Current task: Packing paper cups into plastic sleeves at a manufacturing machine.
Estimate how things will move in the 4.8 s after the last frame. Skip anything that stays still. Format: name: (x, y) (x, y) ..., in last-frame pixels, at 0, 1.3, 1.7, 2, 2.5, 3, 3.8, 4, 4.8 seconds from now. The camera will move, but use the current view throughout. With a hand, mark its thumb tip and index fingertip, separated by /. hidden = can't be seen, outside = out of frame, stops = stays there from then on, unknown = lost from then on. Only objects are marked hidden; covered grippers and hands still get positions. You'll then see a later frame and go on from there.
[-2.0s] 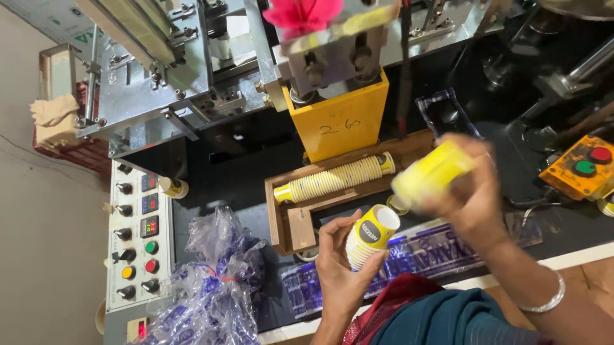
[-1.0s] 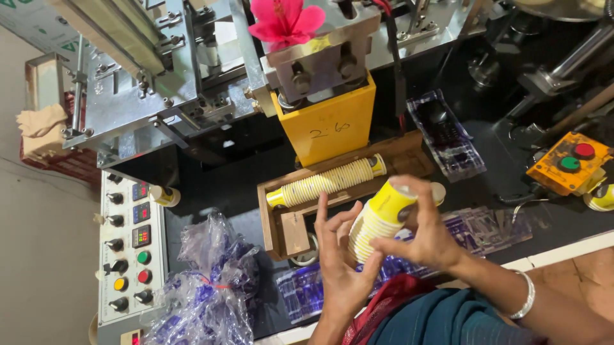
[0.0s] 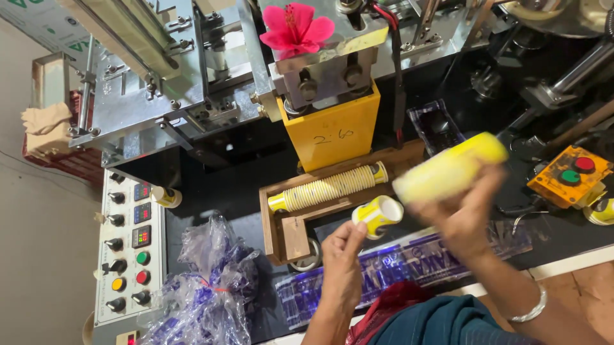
short stack of yellow paper cups: (449, 170) (473, 175) (421, 194) (430, 194) (404, 168) (394, 169) (395, 162) (422, 185) (329, 218)
small stack of yellow paper cups: (377, 215) (387, 211) (389, 213) (391, 214) hidden hidden hidden hidden hidden
left hand: (364, 225)/(372, 228) (379, 227)/(372, 210) (391, 222)/(381, 200) (398, 221)/(386, 201) (389, 225)/(376, 201) (355, 205)/(351, 194) (363, 189)/(384, 164) (372, 199)/(381, 170) (359, 253)/(364, 221)
right hand: (405, 217)/(452, 163) (443, 200)/(503, 165) (416, 218)/(442, 182) (411, 216)/(420, 188) (431, 172)/(426, 148) (412, 168)/(424, 150) (401, 174)/(399, 152) (431, 193)/(430, 172) (459, 202)/(481, 174)

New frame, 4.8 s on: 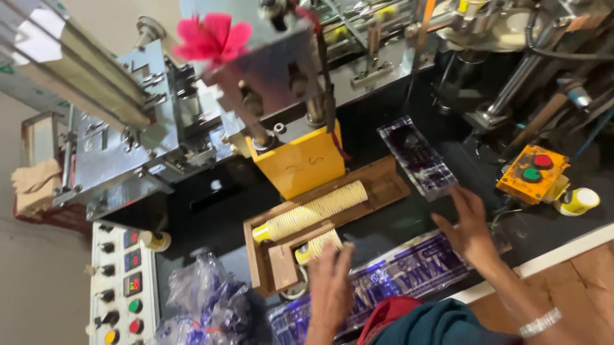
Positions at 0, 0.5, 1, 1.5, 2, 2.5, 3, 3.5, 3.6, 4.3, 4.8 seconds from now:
tied bundle of plastic sleeves: (203, 311) (203, 311) (203, 311) outside outside (196, 328) stops
clear plastic sleeve: hidden hidden hidden hidden (244, 305) (383, 237) (387, 236) (383, 242) (379, 248) (354, 261) (332, 287)
left hand: (349, 279)/(349, 246) (395, 308)/(396, 269) (250, 299)/(204, 299) (234, 328)/(197, 315) (212, 327)/(203, 310) (303, 321)/(244, 265) (301, 257)/(302, 256) (297, 255)/(298, 253) (304, 251)/(304, 250) (301, 271)/(302, 268) (325, 305)/(302, 291)
right hand: (437, 216)/(451, 188) (445, 254)/(448, 234) (421, 251)/(427, 236) (218, 302)/(196, 303) (300, 259)/(290, 264) (456, 160)/(458, 168) (462, 171)/(462, 163) (469, 192)/(460, 191) (465, 196)/(448, 191) (403, 239)/(397, 233) (321, 251)/(318, 248)

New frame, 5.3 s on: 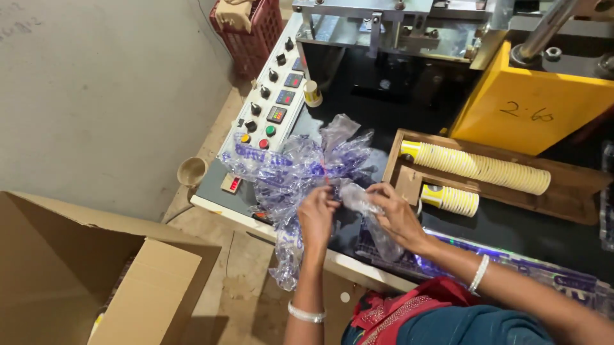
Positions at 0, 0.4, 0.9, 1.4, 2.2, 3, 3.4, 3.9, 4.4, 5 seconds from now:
tied bundle of plastic sleeves: (302, 172) (298, 166) (295, 152) (298, 146) (296, 168) (292, 171) (289, 175) (297, 181) (310, 178) (310, 178)
clear plastic sleeve: (369, 216) (354, 200) (350, 155) (354, 164) (352, 188) (364, 194) stops
crumpled blue-printed plastic sleeve: hidden hidden hidden hidden hidden hidden (347, 169) (471, 191) (501, 233) (476, 236)
left hand: (331, 194)/(336, 190) (326, 175)/(320, 181) (323, 154)/(314, 154) (324, 165)/(317, 160) (332, 181)/(327, 180) (321, 179)/(324, 160) (322, 182)/(327, 164) (371, 181)/(366, 143) (464, 188)/(467, 155) (473, 188)/(469, 191)
right hand: (372, 216)/(361, 199) (350, 184)/(332, 168) (353, 136)/(334, 117) (349, 156)/(323, 140) (351, 186)/(326, 178) (370, 201)/(381, 199) (350, 176)/(348, 178) (534, 185)/(529, 176) (540, 222)/(534, 224) (492, 266)/(487, 235)

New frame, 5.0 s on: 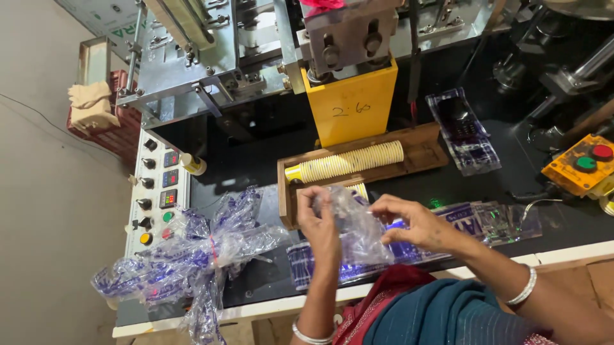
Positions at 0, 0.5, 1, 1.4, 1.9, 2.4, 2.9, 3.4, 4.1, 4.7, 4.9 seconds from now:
crumpled blue-printed plastic sleeve: (355, 225) (367, 221) (356, 215) (406, 162) (434, 167) (369, 161) (432, 176) (455, 175) (394, 183) (314, 247) (196, 230)
left hand: (329, 190)/(329, 193) (335, 187)/(335, 190) (341, 190)/(332, 186) (330, 188)/(337, 183) (397, 207)/(388, 170) (401, 197)/(395, 194) (379, 217)/(383, 217) (372, 233)/(375, 236) (277, 207)/(284, 211) (293, 258)/(293, 240) (187, 234)/(180, 223)
right hand: (379, 242)/(365, 217) (386, 214)/(362, 202) (371, 233)/(368, 209) (476, 122)/(483, 120) (457, 154)/(474, 151) (434, 170)/(446, 166) (480, 134)/(492, 134) (545, 110)/(552, 115) (494, 150)/(502, 140) (348, 230)/(349, 223) (336, 227)/(327, 211)

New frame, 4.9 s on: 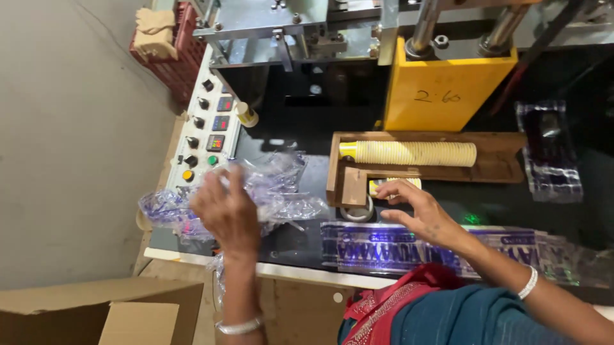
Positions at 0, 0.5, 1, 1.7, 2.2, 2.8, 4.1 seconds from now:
crumpled blue-printed plastic sleeve: (254, 177) (309, 128) stops
flat blue-printed plastic sleeve: (446, 251) (446, 251) (457, 252) (457, 231) (472, 236) (455, 243) (399, 238)
left hand: (240, 179)/(238, 167) (372, 239)/(379, 223) (427, 271)/(449, 254) (508, 223)/(513, 216) (487, 214)/(497, 210) (496, 212)/(492, 208) (364, 173)/(366, 174)
right hand: (384, 215)/(380, 196) (556, 259)/(588, 241) (523, 268)/(540, 253) (540, 246)/(574, 202) (574, 235)/(613, 201) (490, 240)/(493, 243) (440, 220)/(435, 219)

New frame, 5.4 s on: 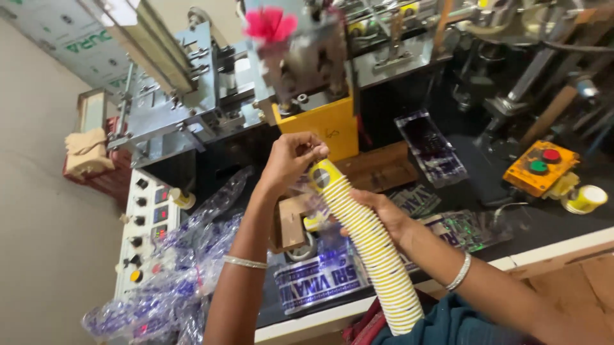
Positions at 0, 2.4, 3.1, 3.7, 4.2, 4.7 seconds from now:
long stack of yellow paper cups: (372, 244) (494, 261) (489, 239) (330, 219) (289, 228) (355, 237)
flat blue-printed plastic sleeve: (328, 225) (474, 267) (478, 237) (323, 216) (284, 224) (355, 233)
left hand: (325, 148)/(321, 149) (426, 296)/(421, 300) (438, 167)/(463, 172) (233, 187)/(244, 185) (270, 240)/(280, 234) (365, 220)/(363, 218)
right hand: (351, 191)/(334, 198) (537, 220)/(526, 215) (518, 172)/(500, 159) (436, 294)/(408, 199) (387, 195)/(366, 168) (379, 194)/(363, 180)

